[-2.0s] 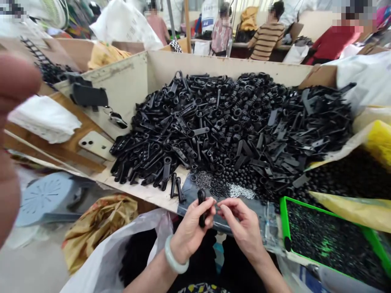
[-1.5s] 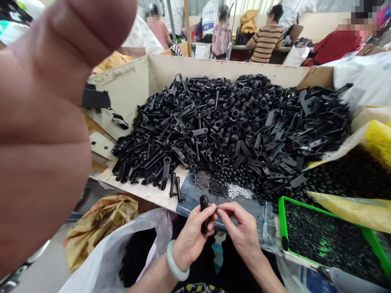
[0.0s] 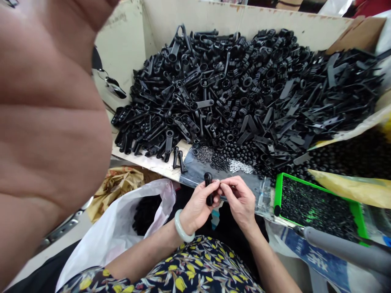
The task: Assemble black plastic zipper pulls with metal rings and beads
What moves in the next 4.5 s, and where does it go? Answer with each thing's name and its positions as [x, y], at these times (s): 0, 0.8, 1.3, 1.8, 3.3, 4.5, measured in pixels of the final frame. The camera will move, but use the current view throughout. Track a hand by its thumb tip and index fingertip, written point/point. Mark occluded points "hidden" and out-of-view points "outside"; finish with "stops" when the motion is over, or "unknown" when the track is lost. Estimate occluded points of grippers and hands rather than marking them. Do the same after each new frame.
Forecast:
left hand: [222, 182]/[219, 185] [222, 179]/[220, 182] [222, 181]/[220, 183] [225, 184]/[222, 187] [224, 185]/[222, 188] [227, 188]/[225, 193]
right hand: [223, 184]/[220, 186] [229, 182]/[226, 182] [225, 182]/[222, 183] [227, 182]/[224, 183] [226, 190]/[224, 185] [227, 192]/[223, 189]

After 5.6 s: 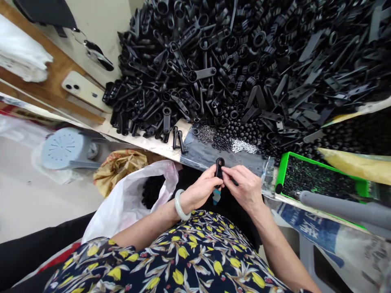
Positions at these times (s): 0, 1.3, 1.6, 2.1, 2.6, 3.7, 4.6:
black plastic pull with ring end: [219, 171] [225, 170] [226, 170] [224, 169] [224, 167] [218, 156] [220, 160]
flat black plastic lever: hidden hidden hidden hidden hidden [285, 130] [224, 171]
left hand: [227, 183]/[228, 174] [232, 173]/[235, 168] [232, 173]/[235, 169] [230, 173]/[233, 169] [232, 182]/[232, 171] [225, 157]/[225, 155] [217, 153]/[227, 150]
right hand: [225, 174]/[221, 170] [231, 171]/[228, 170] [231, 171]/[229, 170] [230, 168]/[229, 171] [231, 170]/[225, 171] [283, 140]/[285, 129] [229, 177]/[226, 173]

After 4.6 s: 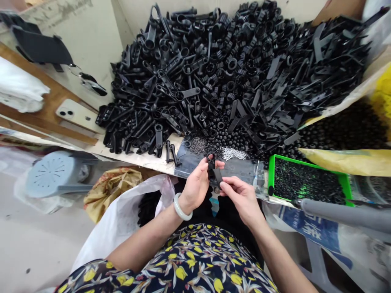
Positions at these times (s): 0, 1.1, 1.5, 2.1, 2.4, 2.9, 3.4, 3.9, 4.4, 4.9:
black plastic pull with ring end: [211, 168] [214, 172] [216, 174] [212, 173] [221, 185] [221, 190] [212, 180] [206, 173] [209, 170] [215, 171]
flat black plastic lever: [217, 179] [218, 182] [218, 185] [214, 182] [214, 183] [215, 185] [216, 187] [209, 181] [214, 172] [218, 172]
left hand: [208, 162]/[217, 159] [220, 172]/[222, 165] [223, 174]/[223, 166] [221, 172]/[223, 174] [226, 193]/[232, 195] [224, 197]/[229, 198] [220, 184]/[225, 172] [211, 168]/[216, 173] [190, 165]/[189, 150] [224, 146]/[220, 145]
right hand: [221, 184]/[219, 181] [220, 185]/[220, 180] [221, 185]/[221, 182] [226, 182]/[230, 177] [214, 190]/[208, 175] [218, 198]/[209, 177] [208, 190]/[204, 183] [208, 190]/[203, 179] [219, 175]/[217, 172] [222, 174]/[222, 168]

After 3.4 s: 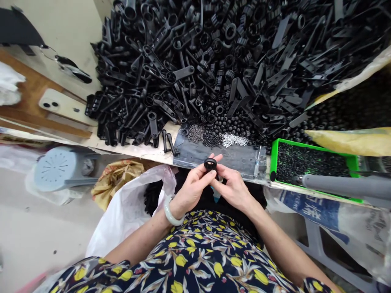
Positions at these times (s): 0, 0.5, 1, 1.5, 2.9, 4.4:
black plastic pull with ring end: [211, 168] [205, 161] [208, 159] [215, 159] [213, 160] [222, 159]
flat black plastic lever: [216, 175] [207, 170] [213, 160] [218, 159] [219, 162] hidden
left hand: [219, 172]/[224, 159] [210, 156]/[215, 161] [187, 154]/[185, 138] [223, 132]/[220, 132] [225, 169]/[223, 159] [225, 162]/[228, 158]
right hand: [207, 178]/[203, 172] [207, 179]/[202, 167] [218, 163]/[217, 159] [222, 162]/[222, 155] [227, 172]/[224, 167] [236, 151]/[233, 149]

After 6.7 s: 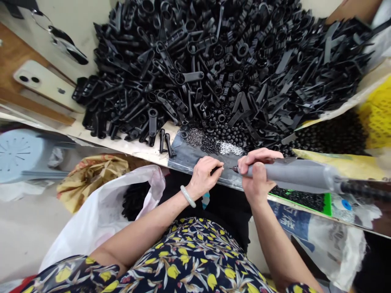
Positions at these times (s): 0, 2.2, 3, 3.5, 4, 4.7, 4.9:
black plastic pull with ring end: [219, 167] [209, 170] hidden hidden hidden hidden hidden
grey electric screwdriver: [293, 173] [322, 206] [306, 188] stops
black plastic pull with ring end: [169, 145] [169, 145] [167, 145] [191, 166] [200, 172] [204, 177] [195, 165]
left hand: [223, 168]/[225, 168] [214, 170]/[216, 167] [176, 158]/[168, 158] [192, 185]/[191, 188] [203, 179]/[206, 159] [209, 177]/[210, 180] [203, 166]/[200, 168]
right hand: [253, 158]/[255, 160] [296, 189]/[298, 173] unknown

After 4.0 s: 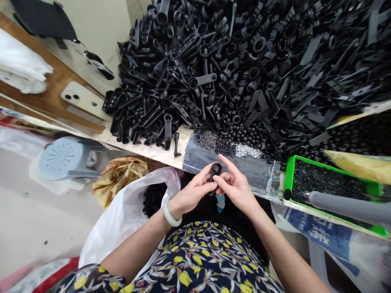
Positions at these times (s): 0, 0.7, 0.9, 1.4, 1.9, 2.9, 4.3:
black plastic pull with ring end: [215, 177] [221, 183] [212, 170] [206, 162] [227, 156] hidden [209, 150]
left hand: [218, 184]/[221, 163] [224, 183]/[226, 185] [218, 171]/[215, 173] [217, 165]/[210, 165] [223, 159]/[223, 158] [242, 135]/[243, 133] [208, 153]/[208, 156]
right hand: [215, 178]/[218, 156] [237, 179]/[232, 170] [253, 165]/[250, 163] [240, 156]/[241, 159] [241, 163]/[240, 164] [240, 163]/[239, 163] [226, 158]/[226, 158]

